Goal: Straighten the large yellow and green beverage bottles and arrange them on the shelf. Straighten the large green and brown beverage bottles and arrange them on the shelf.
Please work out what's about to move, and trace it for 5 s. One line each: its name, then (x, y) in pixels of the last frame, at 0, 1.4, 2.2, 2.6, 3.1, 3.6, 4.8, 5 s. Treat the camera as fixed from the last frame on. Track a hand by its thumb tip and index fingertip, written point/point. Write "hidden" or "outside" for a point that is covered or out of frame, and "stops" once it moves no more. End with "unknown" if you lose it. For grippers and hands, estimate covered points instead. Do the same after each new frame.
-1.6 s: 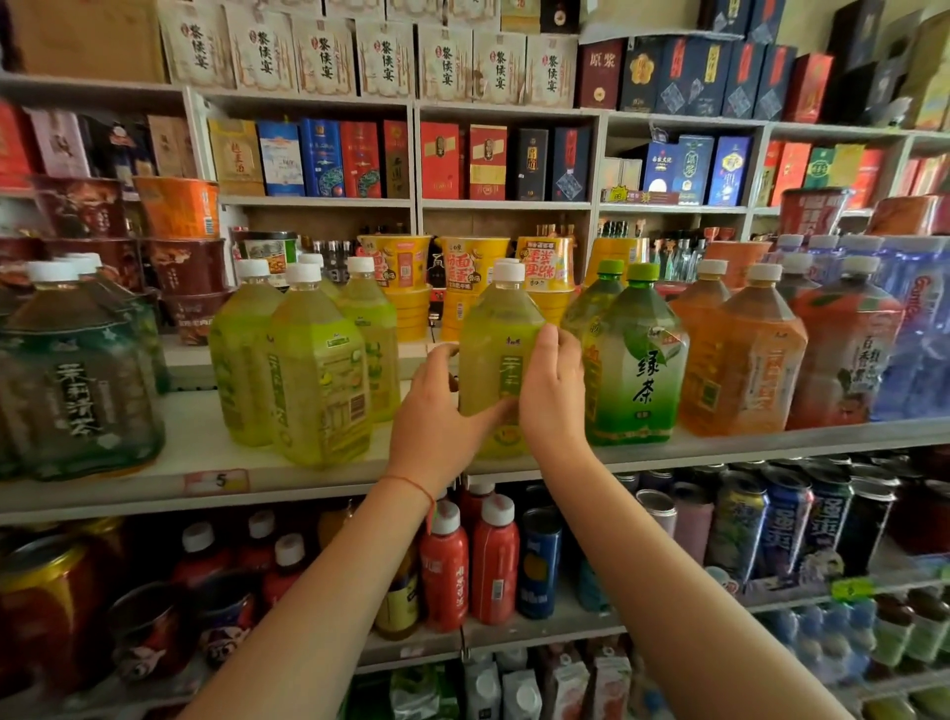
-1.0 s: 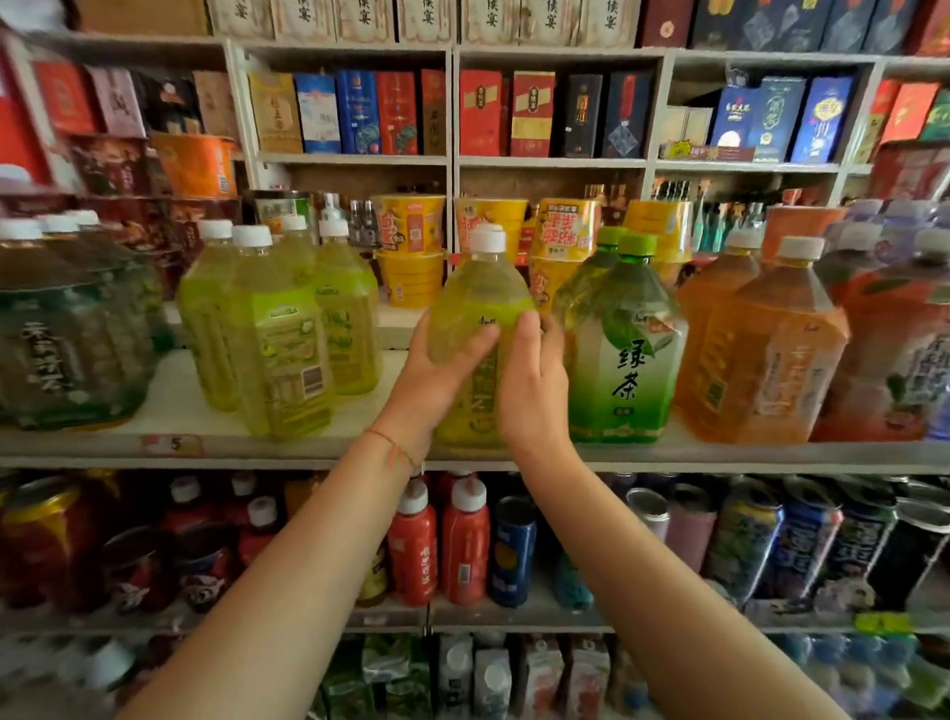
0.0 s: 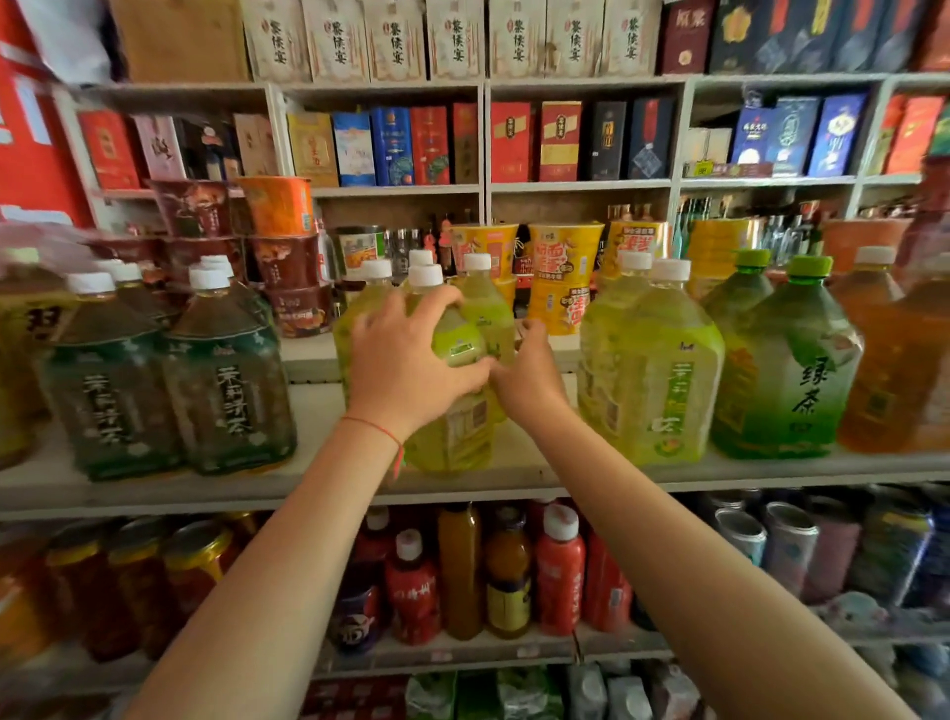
large yellow-green tea bottle: (442, 379) (445, 376) (485, 374) (503, 374) (512, 376) (527, 375) (539, 374) (539, 374)
large yellow-green tea bottle: (485, 330) (508, 349) (518, 315) (500, 286) (496, 304) (509, 301) (438, 333) (438, 333)
large yellow-green tea bottle: (361, 327) (361, 327) (361, 327) (361, 327) (361, 327) (361, 327) (329, 357) (328, 357)
large yellow-green tea bottle: (420, 263) (420, 263) (420, 263) (420, 263) (420, 263) (420, 263) (381, 330) (392, 329)
left hand: (496, 354)/(461, 301) (479, 333)/(466, 306) (432, 323)/(454, 333) (474, 325)/(522, 351) (475, 332)/(520, 355) (491, 339)/(529, 363) (372, 330)/(352, 289) (373, 336)/(349, 291)
right hand: (482, 357)/(514, 321) (477, 339)/(520, 333) (555, 355)/(544, 347) (565, 335)/(548, 340) (582, 340)/(561, 341) (588, 341)/(578, 329) (401, 342)/(430, 309) (389, 343)/(475, 303)

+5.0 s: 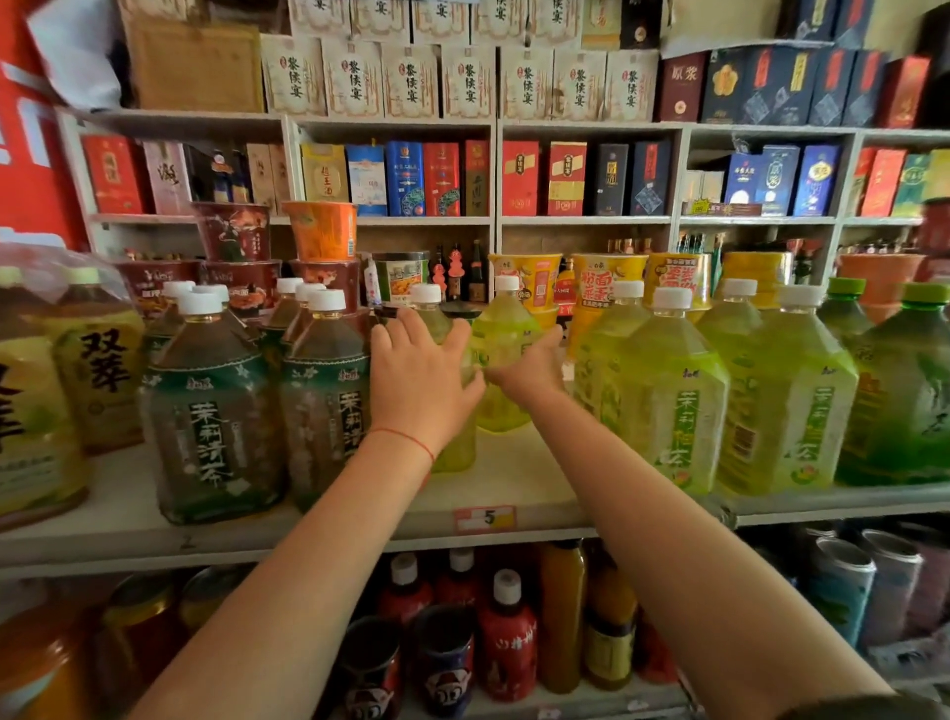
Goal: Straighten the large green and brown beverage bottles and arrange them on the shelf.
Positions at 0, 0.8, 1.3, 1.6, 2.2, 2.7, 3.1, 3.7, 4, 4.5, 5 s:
large yellow-green tea bottle: (436, 383) (435, 381) (444, 384) (483, 413) (508, 400) (528, 398) (528, 397) (527, 401) (526, 396) (544, 400) hidden
large yellow-green tea bottle: (505, 353) (508, 373) (518, 378) (530, 351) (530, 351) (510, 325) (511, 316) (526, 322) hidden hidden hidden
left hand: (482, 361)/(452, 315) (480, 359)/(452, 321) (488, 370)/(465, 320) (510, 406)/(498, 351) (509, 393)/(494, 324) (484, 360)/(520, 371) (487, 339)/(525, 368) (501, 343)/(525, 360) (498, 344)/(522, 362) (345, 361)/(340, 331) (273, 353)/(247, 323)
right hand: (474, 370)/(557, 329) (473, 382)/(565, 323) (497, 395)/(577, 339) (494, 429)/(509, 364) (485, 395)/(531, 352) (596, 367)/(551, 401) (588, 347)/(563, 388) (598, 358)/(559, 381) (595, 369)/(580, 359) (427, 443)/(437, 365) (277, 430)/(386, 336)

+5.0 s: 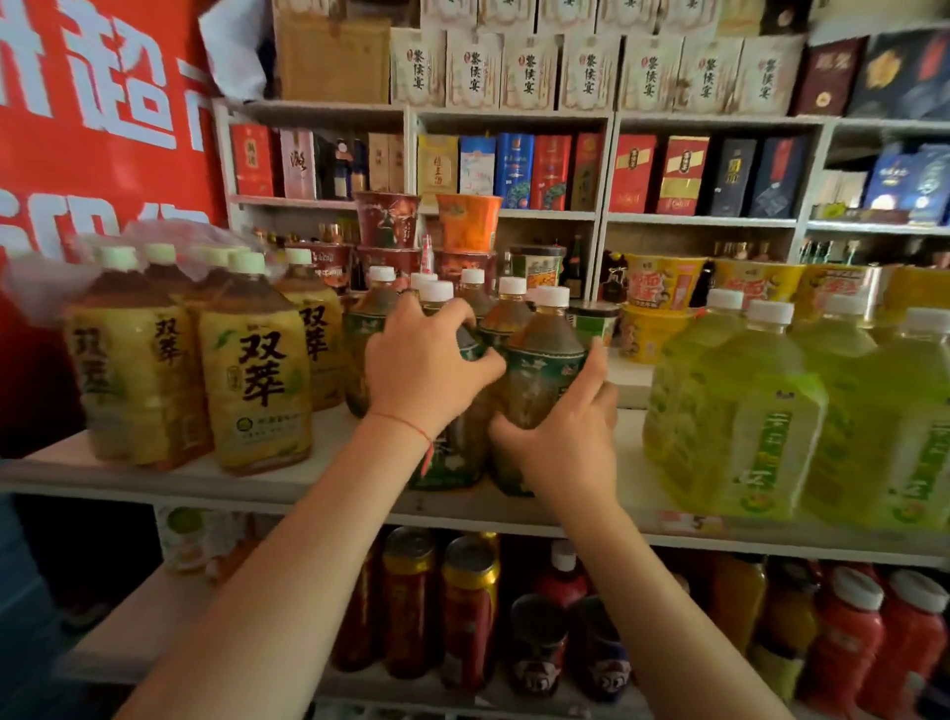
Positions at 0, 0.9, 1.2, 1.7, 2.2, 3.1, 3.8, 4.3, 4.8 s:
large dark green and brown tea bottle: (442, 393) (436, 392) (447, 392) (489, 397) (595, 401) (591, 402) (594, 395) (599, 409) (614, 408)
large dark green and brown tea bottle: (543, 393) (583, 378) (556, 375) (564, 371) (571, 316) (575, 313) (574, 312) (574, 319) (592, 318)
left hand: (497, 343)/(469, 313) (473, 345)/(469, 302) (480, 350)/(476, 310) (520, 353)/(517, 310) (618, 375)/(611, 323) (559, 328)/(566, 350) (553, 337)/(602, 368) (556, 352)/(610, 383) (570, 351)/(615, 383)
right hand: (490, 414)/(598, 335) (532, 386)/(641, 326) (510, 381)/(610, 323) (555, 384)/(607, 357) (644, 374)/(620, 369) (590, 401)/(619, 376) (577, 372)/(603, 365) (593, 388)/(601, 376) (618, 419)/(683, 352)

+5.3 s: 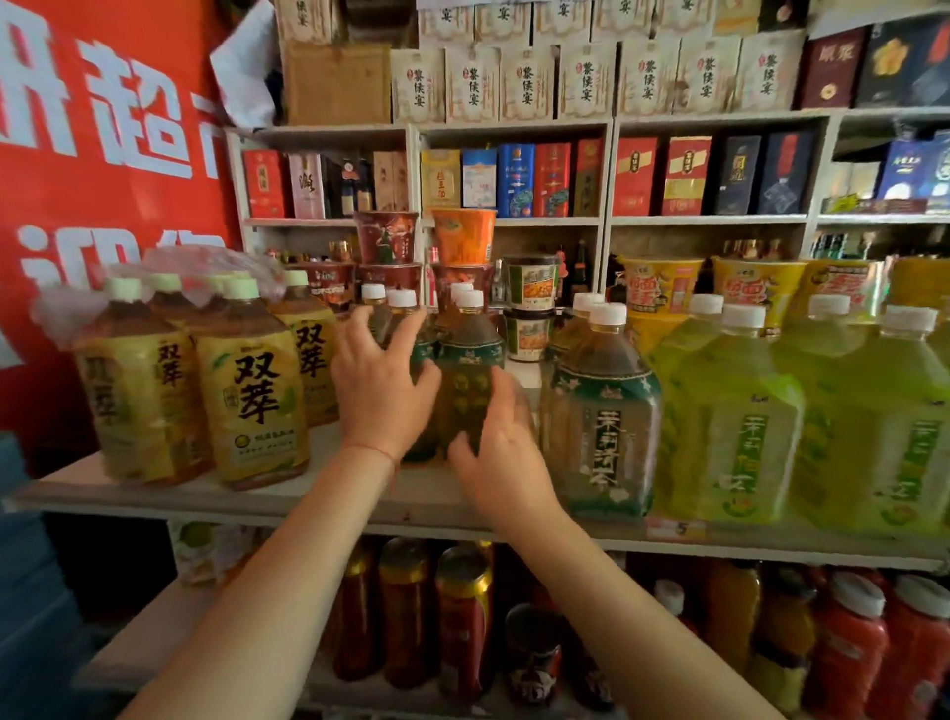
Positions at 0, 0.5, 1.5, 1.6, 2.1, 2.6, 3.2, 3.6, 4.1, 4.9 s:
large dark green and brown tea bottle: (471, 374) (464, 375) (392, 400) (398, 400) (389, 400) (389, 403) (385, 401) (384, 401) (382, 400) (442, 399)
large dark green and brown tea bottle: (453, 315) (453, 315) (453, 315) (453, 315) (453, 315) (458, 351) (467, 351) (471, 361) (464, 373) (440, 320)
large dark green and brown tea bottle: (405, 379) (396, 377) (346, 378) stops
left hand: (427, 359)/(417, 318) (436, 360)/(421, 323) (434, 316)/(415, 275) (451, 333)/(433, 282) (408, 299)/(423, 286) (404, 308)/(404, 302) (403, 335)/(402, 332) (403, 334)/(403, 329) (400, 335)/(402, 326) (424, 358)/(422, 357)
right hand: (458, 431)/(494, 361) (428, 386)/(513, 329) (373, 408)/(428, 353) (402, 391)/(423, 364) (452, 392)/(427, 395) (470, 352)/(493, 344) (446, 351)/(489, 305) (451, 361)/(506, 307) (453, 363)/(496, 311) (494, 358)/(478, 366)

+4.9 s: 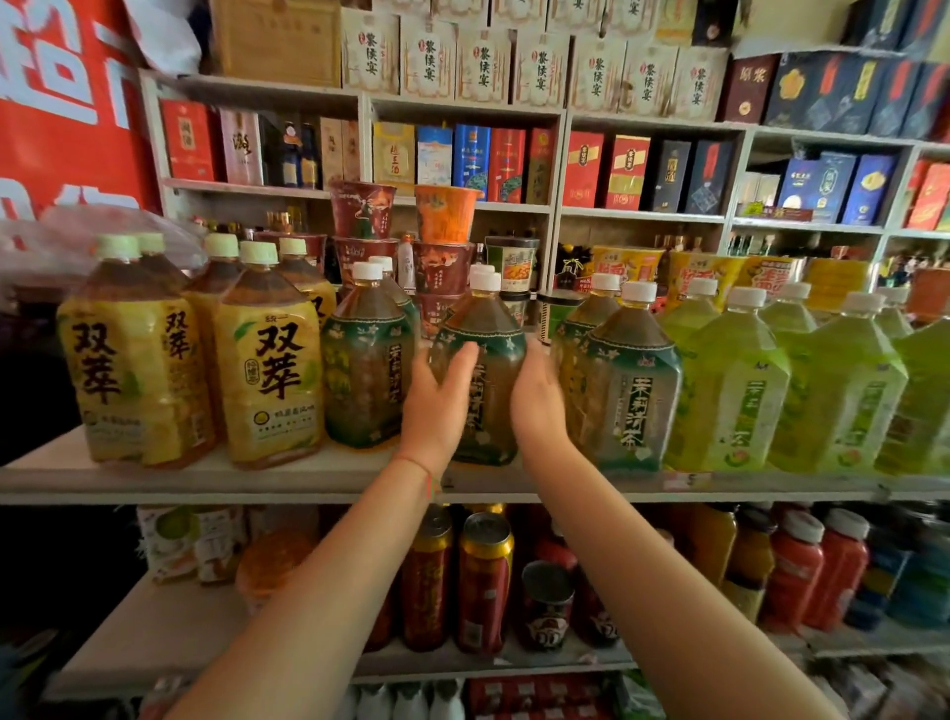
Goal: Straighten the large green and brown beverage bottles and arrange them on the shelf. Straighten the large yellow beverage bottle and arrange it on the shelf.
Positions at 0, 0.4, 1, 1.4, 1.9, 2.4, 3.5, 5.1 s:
large dark green and brown tea bottle: (479, 374) (482, 372) (487, 374) (496, 380) stops
large dark green and brown tea bottle: (472, 297) (476, 292) (505, 298) (500, 294) (501, 295) (482, 325) stops
large dark green and brown tea bottle: (367, 361) (367, 361) (367, 361) (367, 361) (367, 361) (367, 361) (379, 360) (347, 365)
large dark green and brown tea bottle: (395, 301) (395, 301) (395, 301) (395, 301) (395, 301) (395, 301) (395, 301) (396, 321)
left hand: (474, 333)/(451, 333) (436, 314)/(477, 328) (459, 314)/(486, 338) (459, 324)/(502, 351) (451, 334)/(503, 352) (433, 361)/(453, 363) (306, 372)/(294, 320) (377, 323)/(353, 295)
right hand: (535, 334)/(506, 343) (475, 353)/(511, 346) (544, 325)/(524, 342) (549, 332)/(523, 363) (558, 338)/(528, 361) (514, 362)/(543, 301) (318, 387)/(424, 315) (379, 313)/(421, 292)

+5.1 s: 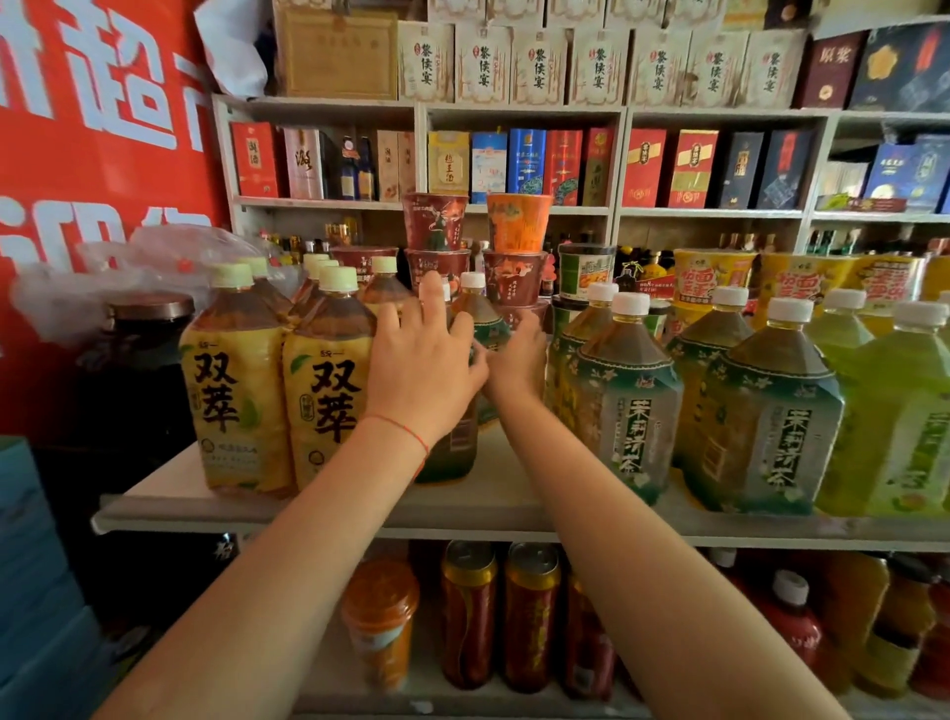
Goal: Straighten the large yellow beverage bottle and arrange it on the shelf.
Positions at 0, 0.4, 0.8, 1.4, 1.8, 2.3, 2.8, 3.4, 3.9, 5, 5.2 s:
large dark green and brown tea bottle: (442, 389) (436, 387) (436, 389) (434, 389) (422, 398) (417, 399) (434, 398) (476, 401) (478, 397) (488, 400) (496, 401)
large dark green and brown tea bottle: (479, 338) (478, 343) (483, 347) (498, 347) (489, 356) (494, 359) (494, 359) (499, 314) (496, 314) (505, 316) (511, 316)
left hand: (481, 347)/(452, 316) (479, 343)/(452, 317) (481, 342)/(455, 312) (480, 342)/(453, 312) (468, 346)/(436, 315) (453, 351)/(433, 327) (480, 378)/(472, 313) (446, 354)/(448, 344) (442, 340)/(487, 371) (445, 337)/(498, 369) (455, 340)/(509, 370)
right hand: (471, 333)/(511, 310) (483, 324)/(501, 311) (480, 329)/(517, 318) (482, 345)/(534, 309) (479, 363)/(517, 316) (467, 364)/(526, 304) (488, 394)/(525, 316) (502, 377)/(513, 359) (504, 383)/(538, 351) (547, 345)/(540, 351) (553, 348)/(542, 354)

